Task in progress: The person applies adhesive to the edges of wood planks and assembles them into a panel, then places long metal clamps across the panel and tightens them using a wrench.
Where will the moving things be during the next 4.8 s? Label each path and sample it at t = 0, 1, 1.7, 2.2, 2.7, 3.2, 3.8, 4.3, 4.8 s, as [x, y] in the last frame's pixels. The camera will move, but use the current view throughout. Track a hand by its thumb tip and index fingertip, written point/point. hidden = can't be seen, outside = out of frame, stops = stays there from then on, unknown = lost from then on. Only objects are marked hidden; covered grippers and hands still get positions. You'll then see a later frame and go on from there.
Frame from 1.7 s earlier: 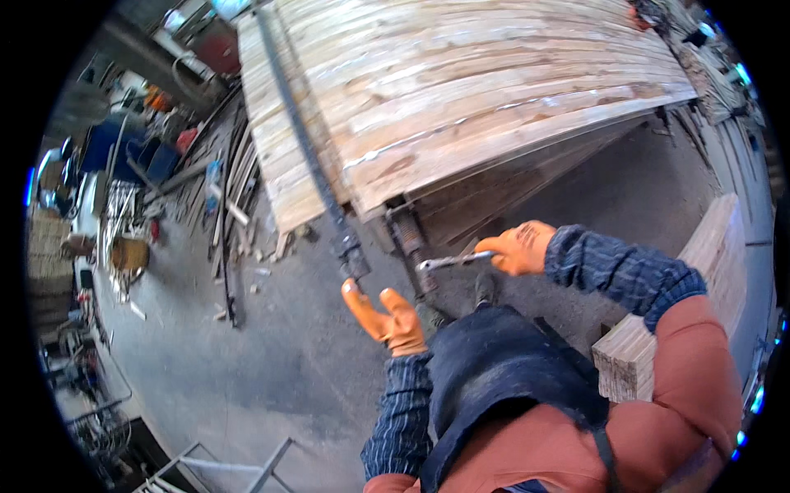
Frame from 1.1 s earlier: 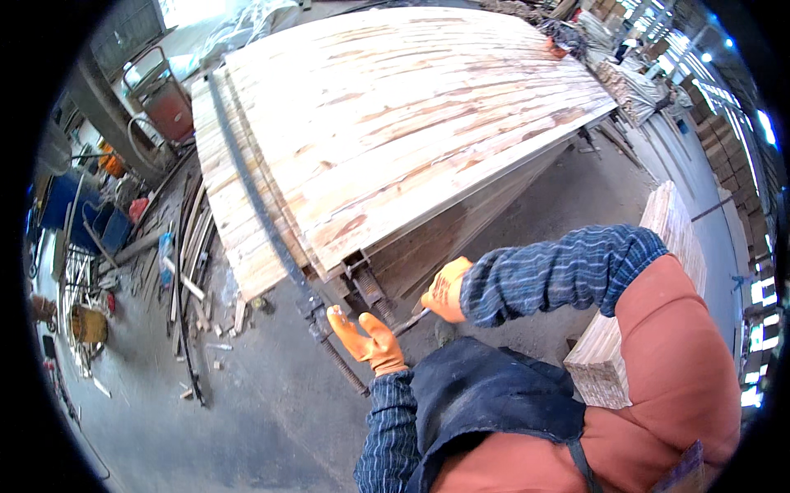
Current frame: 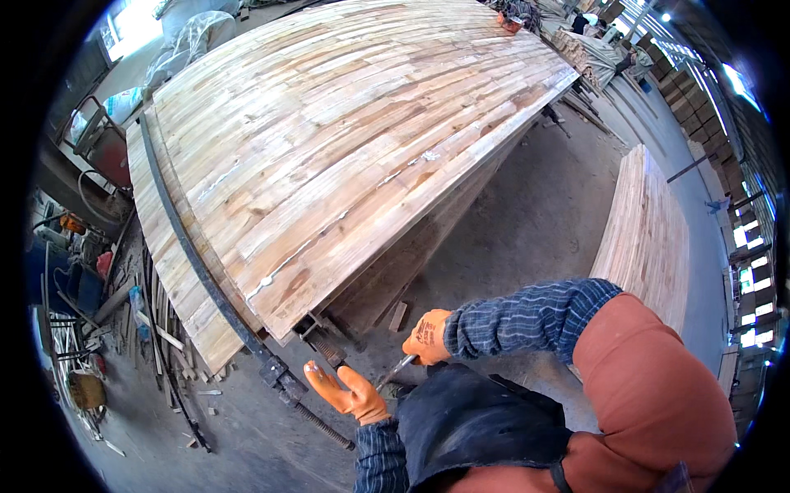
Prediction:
adjustable steel wrench: [397, 369] [475, 330] [611, 226] [630, 208] [618, 128] [574, 79] [552, 60] stops
left hand: [339, 373]/[307, 369] [350, 376]/[304, 376] [536, 174]/[532, 157] [581, 103]/[574, 87] [587, 108]/[576, 99] [575, 93]/[566, 86] [591, 96]/[585, 92] stops
right hand: [426, 359]/[423, 354] [498, 335]/[497, 332] [605, 236]/[599, 241] [625, 211]/[621, 217] [623, 138]/[619, 138] [578, 87]/[576, 82] [576, 71]/[571, 67] [593, 102]/[592, 106] [593, 102]/[592, 105]

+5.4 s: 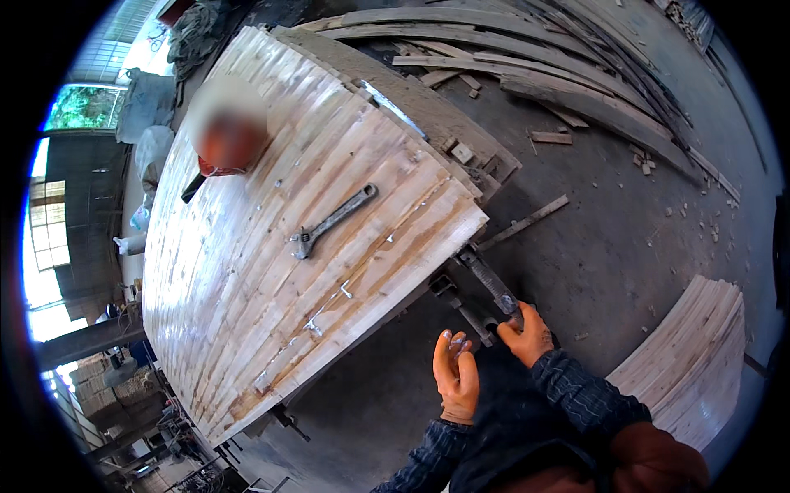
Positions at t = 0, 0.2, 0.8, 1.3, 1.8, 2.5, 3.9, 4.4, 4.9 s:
long metal screw clamp: [492, 282] [495, 280] [493, 280] [495, 278] [497, 277] [496, 282] [512, 294] stops
left hand: [465, 355]/[448, 335] [459, 355]/[444, 335] [468, 361]/[457, 342] [475, 362]/[466, 344] [421, 336]/[448, 312] [398, 200]/[405, 174] [411, 88]/[402, 80] [344, 103]/[360, 94] [344, 87]/[347, 83]
right hand: [508, 321]/[515, 310] [507, 328]/[506, 328] [509, 332]/[508, 324] [508, 328]/[511, 322] [516, 324]/[515, 313] [515, 330]/[513, 320] [521, 336]/[524, 325] stops

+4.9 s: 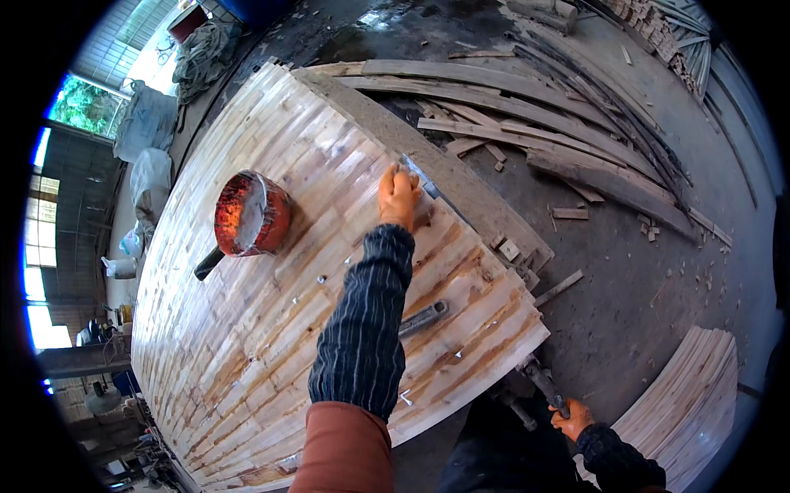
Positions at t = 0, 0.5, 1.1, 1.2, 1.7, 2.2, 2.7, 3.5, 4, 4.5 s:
left hand: [402, 172]/[401, 163] [384, 187]/[383, 166] [411, 207]/[409, 170] [413, 208]/[416, 176] [492, 277]/[490, 244] [543, 414]/[526, 397] [534, 409]/[524, 393] [519, 414]/[518, 397] [522, 418]/[522, 399] [519, 424]/[519, 405]
right hand: [554, 417]/[555, 409] [553, 417]/[554, 407] [554, 417]/[556, 407] [554, 417]/[555, 407] [557, 408]/[562, 396] [548, 419]/[548, 415] [547, 415]/[550, 419] [554, 415]/[549, 419] [548, 407]/[549, 407] [570, 369]/[549, 386]

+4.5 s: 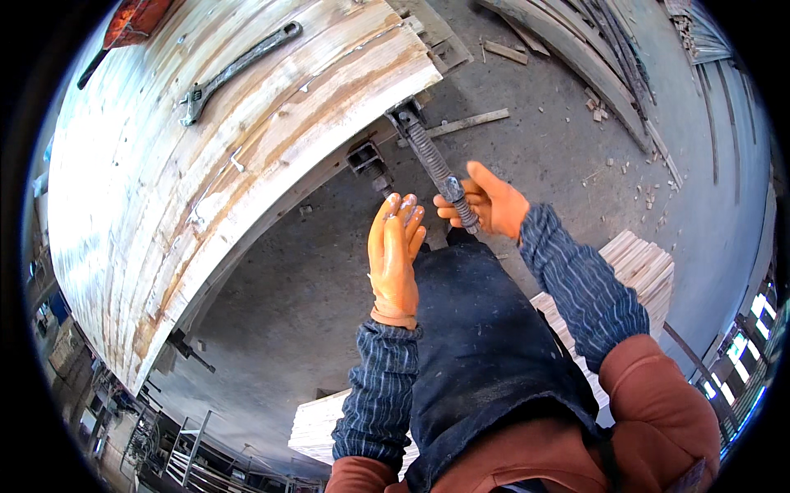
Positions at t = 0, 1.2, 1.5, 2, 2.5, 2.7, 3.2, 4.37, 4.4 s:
adjustable steel wrench: [237, 68] [237, 68] [237, 68] [237, 68] [237, 68] [237, 68] [237, 68] [486, 139] [502, 149]
long metal screw clamp: [434, 161] [429, 158] [443, 159] [458, 154] [464, 149] [460, 152] [449, 157] [419, 193] [419, 193]
left hand: [391, 219]/[396, 197] [400, 214]/[392, 193] [382, 217]/[379, 196] [373, 243]/[371, 218] [333, 262]/[336, 242] [343, 252]/[347, 232] [353, 246]/[354, 227] [424, 272]/[417, 251] [426, 274]/[419, 252]
right hand: [475, 165]/[447, 191] [446, 192]/[442, 215] [442, 207]/[451, 217] [444, 209]/[450, 214] [453, 207]/[460, 218] [450, 207]/[457, 211] [451, 215]/[460, 221] [454, 139]/[428, 133] [460, 145]/[440, 142]

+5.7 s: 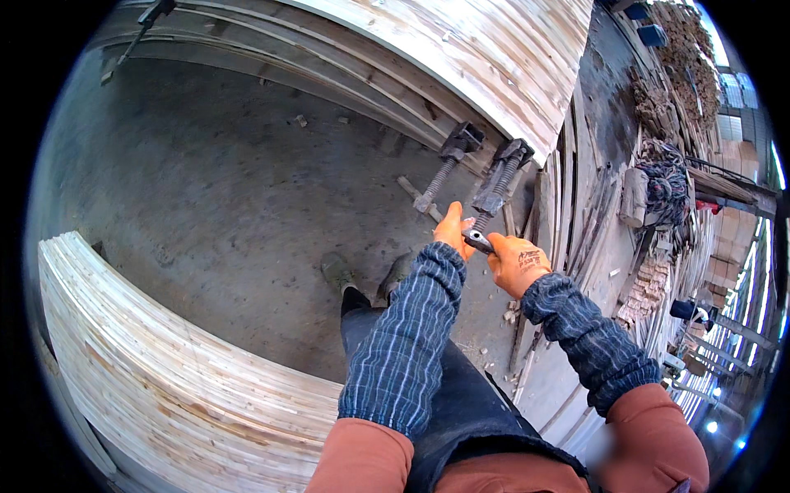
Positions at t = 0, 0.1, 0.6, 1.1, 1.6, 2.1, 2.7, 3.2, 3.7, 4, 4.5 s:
left hand: [457, 202]/[464, 213] [460, 202]/[469, 210] [469, 212]/[480, 213] [470, 211]/[480, 211] [472, 207]/[483, 213] [469, 209]/[479, 211] [474, 216]/[480, 213] [474, 218]/[477, 212] [473, 212]/[480, 209] stops

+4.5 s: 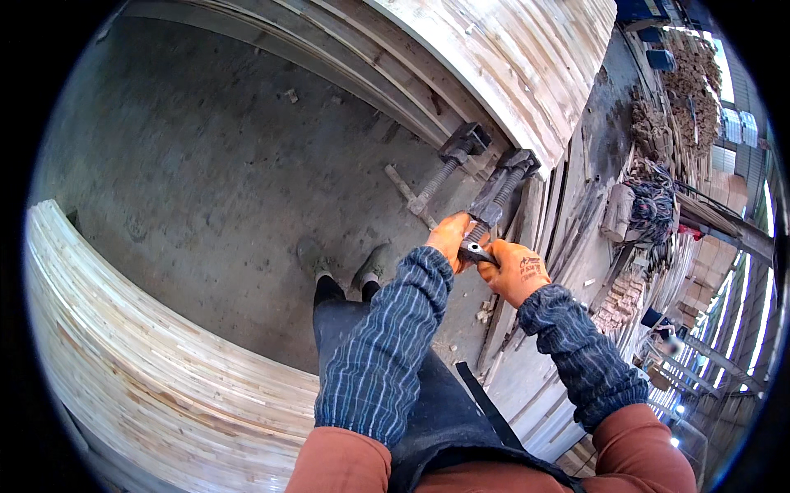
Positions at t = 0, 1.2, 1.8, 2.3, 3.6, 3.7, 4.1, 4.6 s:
adjustable steel wrench: [494, 261] [494, 262] [496, 262] [502, 267] [440, 262] [447, 263] [491, 285] [500, 269]
long metal screw clamp: [497, 197] [499, 198] [499, 198] [498, 197] [471, 208] [477, 208] [495, 202] [501, 202]
left hand: [467, 214]/[477, 220] [462, 213]/[474, 219] [464, 216]/[476, 221] [466, 222]/[465, 216] [421, 230]/[419, 206] [428, 237]/[429, 215] [439, 255]/[442, 238] [453, 218]/[456, 221]
right hand: [488, 265]/[492, 258] [485, 266]/[491, 256] [489, 267]/[492, 254] [518, 281]/[518, 272] [427, 261]/[426, 251] [434, 267]/[435, 261] [507, 310]/[503, 282] [528, 293]/[521, 276]

